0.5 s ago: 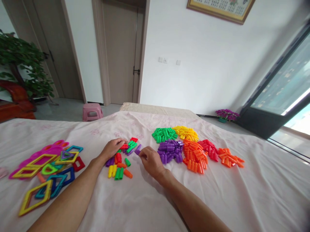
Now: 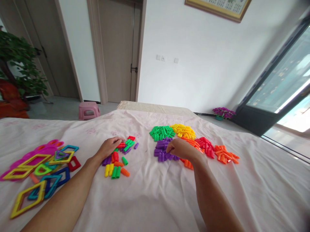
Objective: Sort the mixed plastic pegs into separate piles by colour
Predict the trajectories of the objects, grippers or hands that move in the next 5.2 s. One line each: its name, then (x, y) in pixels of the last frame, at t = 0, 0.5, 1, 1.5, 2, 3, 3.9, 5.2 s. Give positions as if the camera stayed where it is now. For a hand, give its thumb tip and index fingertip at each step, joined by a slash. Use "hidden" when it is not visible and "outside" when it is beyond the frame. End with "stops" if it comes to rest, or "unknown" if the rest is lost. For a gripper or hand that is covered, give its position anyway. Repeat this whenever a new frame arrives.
red peg: (131, 138) (131, 138) (131, 138) (135, 142) (134, 147) (134, 147) (136, 153) (211, 143)
green double peg: (129, 143) (129, 143) (130, 142) (131, 147) (130, 152) stops
left hand: (122, 141)/(125, 141) (126, 141)/(128, 137) (133, 150)/(137, 145) (135, 149)/(137, 146) (113, 136)/(115, 135) (119, 139)/(120, 139) (125, 140)/(126, 140) (121, 141)/(122, 140)
right hand: (172, 153)/(166, 155) (170, 150)/(165, 152) (167, 157)/(167, 161) (153, 155)/(148, 156) (144, 157)/(137, 154) (166, 146)/(162, 147) (138, 155)/(137, 154) (212, 145)/(211, 144)

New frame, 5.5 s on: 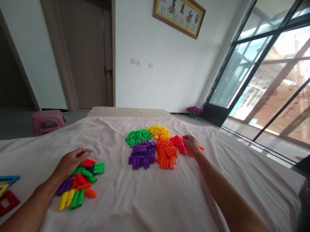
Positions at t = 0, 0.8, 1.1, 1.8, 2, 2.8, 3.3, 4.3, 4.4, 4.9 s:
green double peg: (99, 168) (95, 168) (102, 165) (139, 130) hidden hidden hidden hidden hidden hidden
green peg: (87, 174) (87, 174) (87, 174) (87, 174) (87, 174) (85, 172) (133, 137) hidden hidden hidden
green peg: (92, 180) (92, 180) (92, 180) (92, 180) (92, 180) (92, 180) (92, 180) (92, 180) (92, 177) (106, 160)

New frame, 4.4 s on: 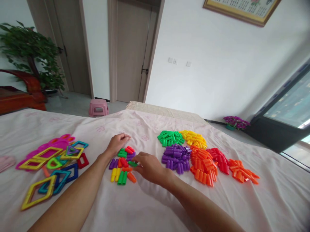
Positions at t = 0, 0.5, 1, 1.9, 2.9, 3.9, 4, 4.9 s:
green peg: (132, 164) (143, 153) (158, 127) hidden hidden hidden hidden hidden
red double peg: (129, 150) (129, 150) (129, 150) (129, 150) (129, 148) (218, 153) (221, 153) (216, 151)
right hand: (135, 167)/(132, 163) (147, 155)/(140, 151) (158, 127)/(155, 127) (158, 130)/(158, 129) (129, 151)/(128, 144) (217, 155)/(216, 148) (222, 156)/(220, 148) (225, 154)/(216, 148)

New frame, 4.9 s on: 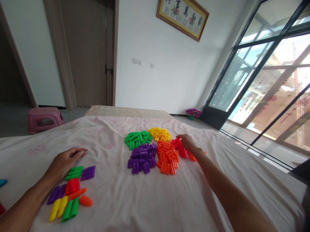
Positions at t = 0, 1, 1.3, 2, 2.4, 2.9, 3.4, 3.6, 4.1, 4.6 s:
purple triple peg: (88, 173) (88, 173) (89, 174) (147, 150) (145, 152) hidden hidden hidden hidden hidden
orange peg: (86, 201) (86, 201) (86, 201) (86, 201) (86, 201) (86, 201) (82, 192) hidden hidden hidden
slim orange peg: (77, 193) (77, 193) (77, 193) (77, 193) (77, 193) (77, 193) (77, 193) (73, 194) (87, 195) (163, 171)
right hand: (183, 141)/(177, 138) (94, 177)/(90, 167) (92, 178)/(87, 170) (145, 151)/(143, 146) (147, 152)/(144, 149) (97, 194)/(89, 192) (83, 195)/(76, 192) (78, 195)/(78, 191) (92, 195)/(95, 191) (163, 170)/(164, 171)

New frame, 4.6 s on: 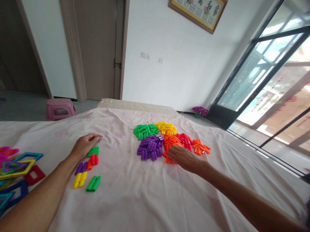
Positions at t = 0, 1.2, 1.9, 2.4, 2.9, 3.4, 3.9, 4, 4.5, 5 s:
long green double peg: (93, 184) (93, 184) (93, 184) (93, 185) (137, 134) (152, 126) hidden hidden hidden hidden
green triple peg: (93, 151) (93, 151) (93, 151) (93, 151) (93, 151) (93, 151) (93, 151) (93, 151) (95, 153) (131, 133)
left hand: (101, 138)/(102, 137) (101, 138)/(101, 138) (101, 137)/(102, 137) (101, 137)/(102, 137) (101, 137)/(102, 137) (101, 136)/(102, 136) (99, 136)/(101, 136) (98, 135)/(100, 135) (87, 130)/(89, 129) (90, 136)/(92, 136)
right hand: (170, 159)/(170, 160) (185, 154)/(181, 154) (164, 156)/(163, 158) (91, 194)/(93, 181) (135, 138)/(133, 130) (154, 128)/(150, 122) (130, 138)/(124, 135) (113, 150)/(105, 147) (98, 154)/(89, 151) (131, 133)/(129, 132)

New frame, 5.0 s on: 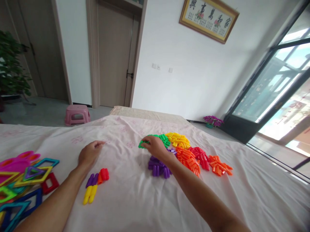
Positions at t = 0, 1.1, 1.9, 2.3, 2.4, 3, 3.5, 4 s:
red double peg: (105, 175) (105, 175) (155, 156) (198, 151) (198, 152) hidden hidden hidden
short orange peg: (100, 179) (100, 179) (100, 179) (100, 179) (100, 179) (100, 179) (99, 180) (117, 179)
right hand: (142, 144)/(141, 144) (134, 148)/(129, 147) (156, 159)/(150, 153) (200, 149)/(197, 148) (202, 149)/(199, 148) (189, 143)/(184, 140) (107, 183)/(95, 178) (117, 185)/(111, 174)

